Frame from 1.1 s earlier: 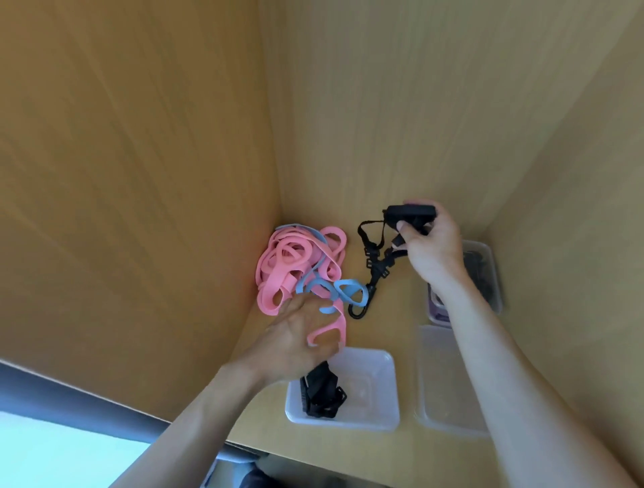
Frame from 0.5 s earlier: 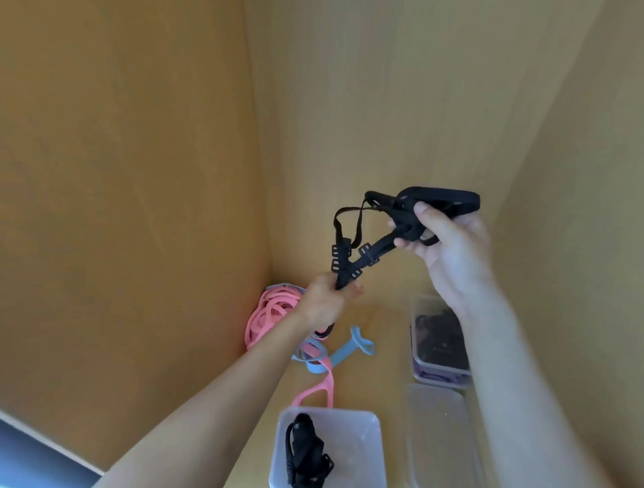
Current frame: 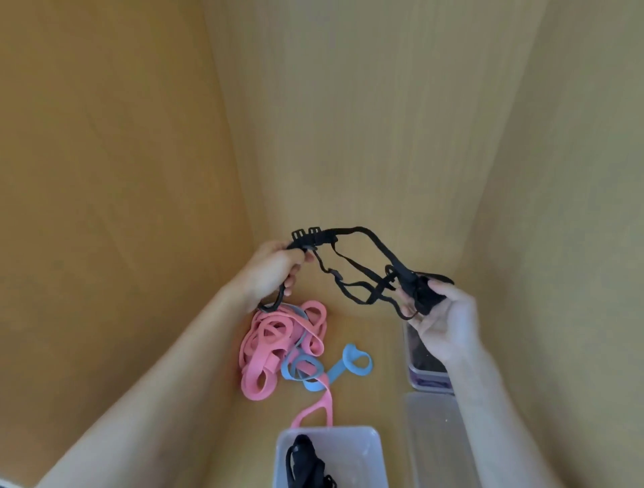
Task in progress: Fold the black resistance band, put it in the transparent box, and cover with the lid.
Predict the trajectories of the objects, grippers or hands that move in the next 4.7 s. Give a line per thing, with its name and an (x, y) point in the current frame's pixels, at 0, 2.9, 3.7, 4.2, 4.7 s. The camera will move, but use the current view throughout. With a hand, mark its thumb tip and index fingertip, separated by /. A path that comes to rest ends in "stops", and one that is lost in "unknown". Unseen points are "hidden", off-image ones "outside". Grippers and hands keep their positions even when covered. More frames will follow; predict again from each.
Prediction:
black resistance band with hooks: (377, 270) (439, 235) (386, 290) (374, 276) (392, 280)
left hand: (297, 264)/(310, 264) (279, 250)/(285, 254) (299, 269)/(305, 259) (298, 173)/(315, 174) (335, 201)/(335, 200)
right hand: (423, 288)/(412, 278) (595, 120)/(566, 122) (372, 186)/(356, 184) (357, 208)/(340, 203) (347, 206)/(341, 211)

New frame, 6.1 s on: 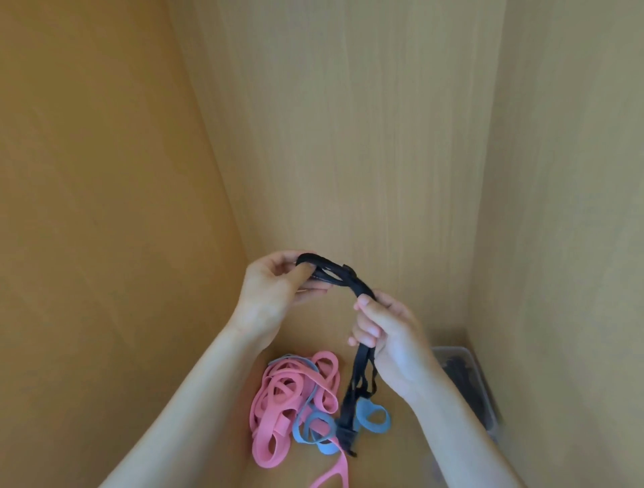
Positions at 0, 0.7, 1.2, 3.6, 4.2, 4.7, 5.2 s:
black resistance band with hooks: (357, 297) (321, 305) (328, 306) (306, 379) (298, 332) (293, 324) (319, 383)
left hand: (309, 267)/(316, 262) (290, 249)/(312, 272) (301, 318)/(298, 326) (289, 368)/(288, 363) (273, 315)/(268, 316) (262, 299)/(275, 305) (305, 368)/(299, 369)
right hand: (354, 300)/(358, 311) (315, 314)/(312, 332) (333, 303)/(338, 300) (312, 369)/(320, 373) (302, 373)/(307, 367) (308, 364)/(323, 381) (345, 354)/(349, 361)

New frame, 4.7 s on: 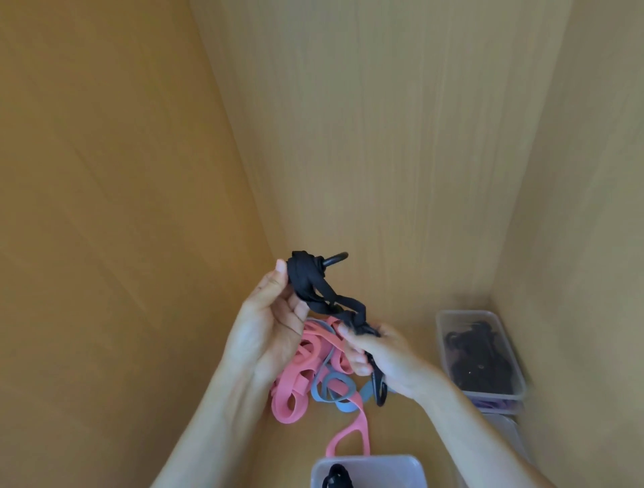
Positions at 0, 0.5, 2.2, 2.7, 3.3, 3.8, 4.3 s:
black resistance band with hooks: (317, 287) (346, 349) (320, 302) (312, 281) (341, 363) (319, 339) (339, 310)
left hand: (283, 260)/(298, 266) (334, 335)/(328, 335) (274, 282)/(278, 288) (266, 259)/(266, 268) (326, 336)/(316, 341) (303, 325)/(301, 327) (307, 310)/(306, 315)
right hand: (333, 329)/(351, 346) (369, 318)/(376, 325) (353, 338)/(356, 361) unknown

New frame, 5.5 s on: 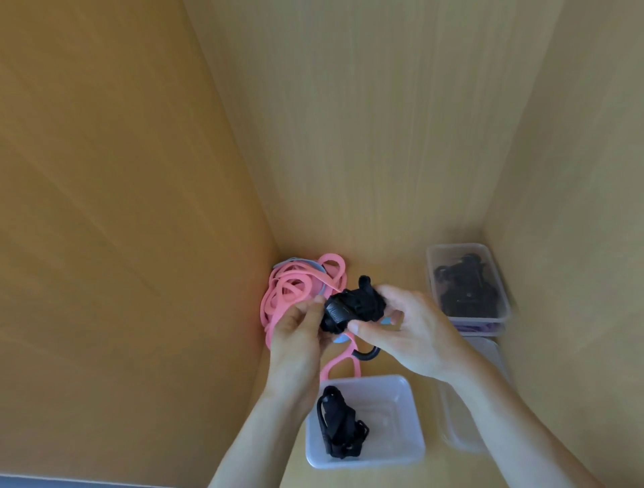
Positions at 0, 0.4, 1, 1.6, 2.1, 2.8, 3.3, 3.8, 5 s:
black resistance band with hooks: (353, 306) (354, 347) (374, 375) (377, 381) (379, 412) (371, 416) (368, 417) (380, 421) (385, 422)
pink resistance band: (297, 292) (297, 292) (297, 292) (301, 304) stops
left hand: (321, 299)/(335, 304) (341, 353)/(346, 327) (352, 361)/(366, 352) (324, 380)/(333, 370) (358, 441)/(347, 386) (370, 440)/(363, 393) (374, 433)/(360, 399) (358, 432)/(360, 390) (396, 426)/(378, 380)

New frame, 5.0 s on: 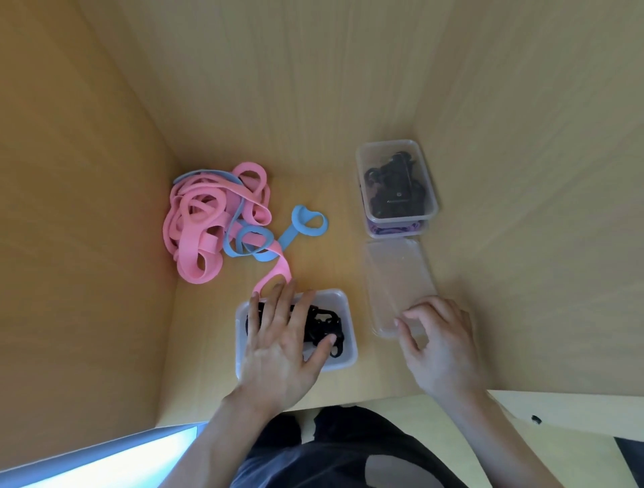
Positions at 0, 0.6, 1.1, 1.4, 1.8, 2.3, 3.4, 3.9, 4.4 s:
black resistance band with hooks: (324, 328) (324, 328) (324, 328) (324, 328) (324, 328) (324, 328) (296, 348) (296, 336) (295, 309)
bundled black resistance band: hidden (272, 340) (272, 340) (272, 340) (272, 340) hidden (267, 347) (256, 336) (253, 294)
transparent plastic box: (300, 332) (300, 332) (300, 332) (300, 332) (300, 332) (300, 332) (282, 349) (272, 343) (278, 330)
transparent plastic lid: (401, 286) (339, 279) (297, 330) (296, 333) (299, 335) (307, 337) (283, 341) (277, 332) (284, 299)
left hand: (330, 334)/(310, 293) (293, 273)/(298, 274) (259, 330)/(236, 289) (258, 338)/(238, 299) (255, 332)/(240, 294) (301, 328)/(288, 285) (249, 317)/(255, 286) (215, 309)/(230, 281) (268, 323)/(249, 277)
right hand: (402, 320)/(409, 324) (414, 285)/(409, 286) (340, 293)/(340, 287) (333, 294)/(331, 286) (342, 299)/(326, 290) (339, 308)/(323, 289) (282, 400)/(272, 308) (274, 379)/(267, 297) (276, 331)/(276, 274)

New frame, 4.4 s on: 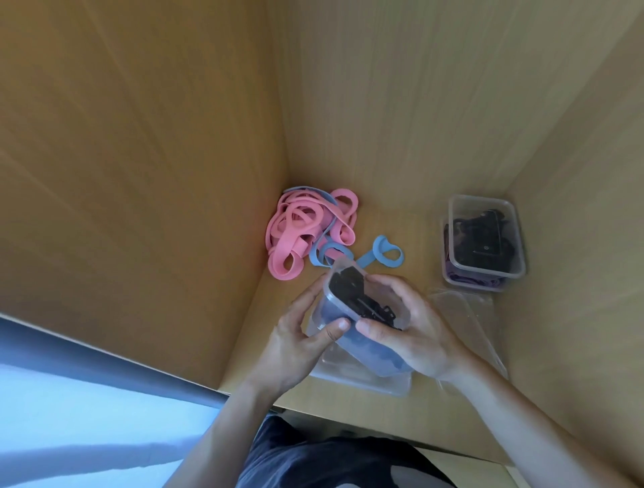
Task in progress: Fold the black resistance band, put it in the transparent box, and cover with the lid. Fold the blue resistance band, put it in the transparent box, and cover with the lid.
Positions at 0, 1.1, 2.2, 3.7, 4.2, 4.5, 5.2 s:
black resistance band with hooks: (374, 314) (389, 314) (487, 219) (499, 218) (499, 218) (499, 218) hidden
bundled black resistance band: (347, 289) (349, 276) (501, 188) (496, 188) (496, 188) (496, 188) hidden
transparent plastic box: (362, 324) (371, 306) (502, 212) (505, 206) stops
transparent plastic lid: (369, 302) (379, 286) (508, 204) stops
blue resistance band: (347, 255) (347, 255) (347, 255) (347, 255) (343, 255) (358, 254) (369, 189)
left hand: (350, 318)/(341, 276) (328, 270)/(341, 258) (314, 291)/(328, 273) (315, 319)/(329, 306) (311, 285)/(320, 274) (344, 268)/(339, 258) (336, 162)/(342, 156)
right hand: (358, 325)/(363, 281) (379, 338)/(371, 274) (475, 248)/(487, 208) (374, 281)/(369, 285) (385, 269)/(389, 259) (391, 267)/(391, 275) (443, 155)/(418, 159)

